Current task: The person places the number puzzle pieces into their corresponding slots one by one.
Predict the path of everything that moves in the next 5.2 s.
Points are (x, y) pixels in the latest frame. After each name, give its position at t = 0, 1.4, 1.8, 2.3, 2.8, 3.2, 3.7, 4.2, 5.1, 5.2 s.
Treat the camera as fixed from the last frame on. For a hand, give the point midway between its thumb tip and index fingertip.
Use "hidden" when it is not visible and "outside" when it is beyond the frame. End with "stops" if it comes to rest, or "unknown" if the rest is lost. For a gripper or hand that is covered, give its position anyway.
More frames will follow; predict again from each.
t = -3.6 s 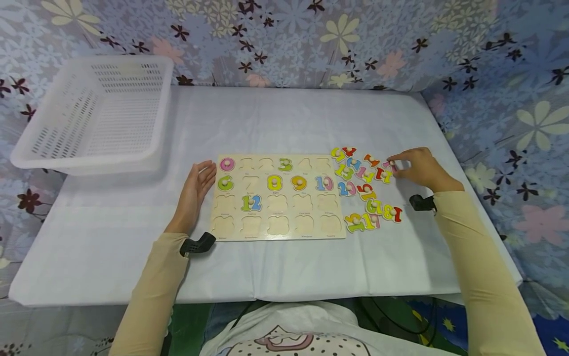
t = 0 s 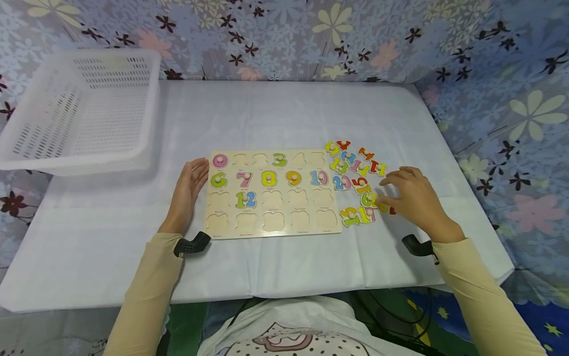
yellow-green number 19 piece: (369, 200) (368, 200) (358, 191) (302, 194) (290, 198) (271, 218) (270, 220) (297, 218) stops
right hand: (384, 195) (375, 200) (368, 193) (313, 194) (299, 200) (281, 216) (280, 220) (305, 221) (356, 185) (370, 179)

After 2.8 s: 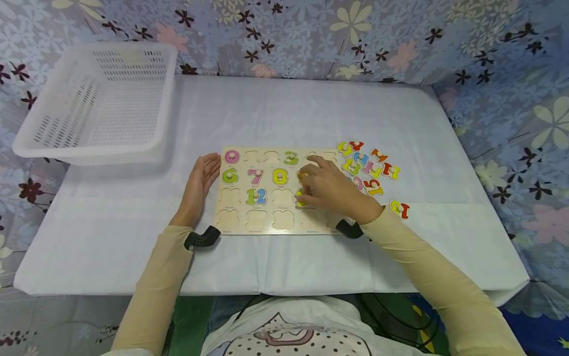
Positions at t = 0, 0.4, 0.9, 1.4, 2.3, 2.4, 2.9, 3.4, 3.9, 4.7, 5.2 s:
yellow-green number 19 piece: (302, 198) (282, 216) (281, 218) (308, 218) stops
orange-red number 1 piece: (379, 155) (379, 155) (379, 155) (379, 155) (379, 155) (379, 155) (379, 155) (381, 154) (311, 146) (249, 156) (250, 157)
right hand: (311, 200) (293, 215) (291, 219) (317, 221) (369, 186) (383, 181) (393, 159) (383, 156) (319, 152) (258, 159) (258, 160)

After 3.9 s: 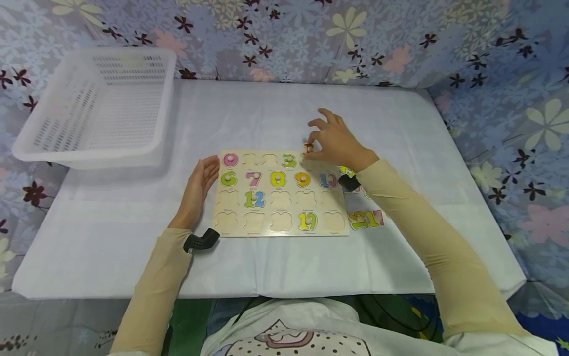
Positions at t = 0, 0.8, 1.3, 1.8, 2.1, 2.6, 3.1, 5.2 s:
orange-red number 1 piece: (309, 148) (247, 159) stops
blue-pink number 20 piece: (352, 185) (352, 185) (352, 185) (352, 185) (352, 185) (352, 185) (352, 185) (334, 221)
right hand: (316, 154) (256, 162) (257, 162) (269, 162) (316, 171) (380, 195) (370, 190) (339, 222)

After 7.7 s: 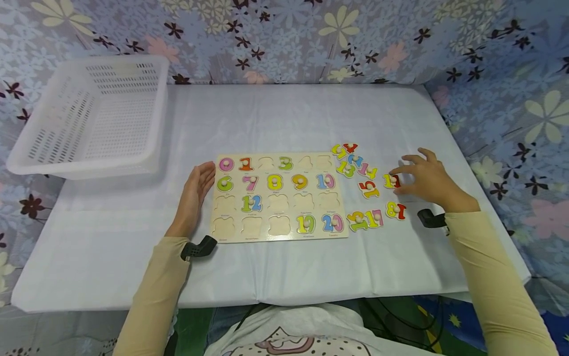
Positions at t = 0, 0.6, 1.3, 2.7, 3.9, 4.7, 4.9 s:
yellow-red number 11 piece: (392, 181) (373, 177) (233, 198) (224, 203) stops
right hand: (398, 183) (379, 182) (246, 202) (265, 199) (397, 211) (411, 214) (412, 213)

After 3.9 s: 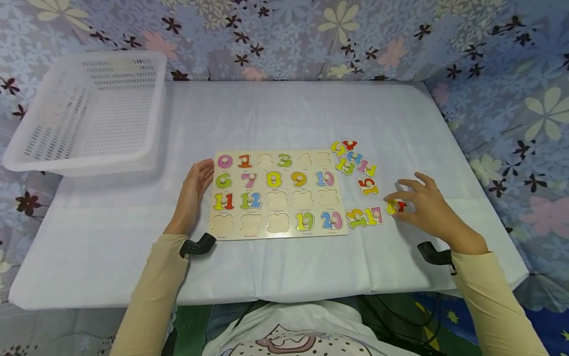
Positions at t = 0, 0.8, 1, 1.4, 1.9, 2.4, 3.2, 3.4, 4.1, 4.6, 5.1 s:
red-yellow number 18 piece: (396, 207) (402, 212) (404, 210) (363, 203) (283, 219) (277, 221) stops
right hand: (396, 208) (410, 211) (411, 211) (373, 209) (296, 223) (289, 223) (306, 214) (328, 205) (380, 193) stops

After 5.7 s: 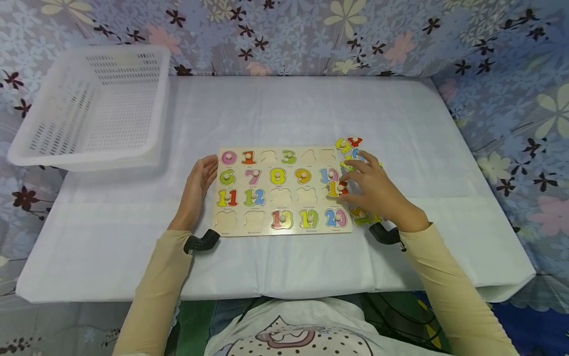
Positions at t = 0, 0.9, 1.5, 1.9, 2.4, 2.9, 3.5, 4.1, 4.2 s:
red number 4 piece: (355, 141) (355, 141) (355, 142) (354, 142) (353, 142) (352, 142) (306, 155) stops
right hand: (349, 192) (351, 188) (367, 144) (365, 144) (363, 144) (361, 139) (317, 153) (317, 158) (324, 158)

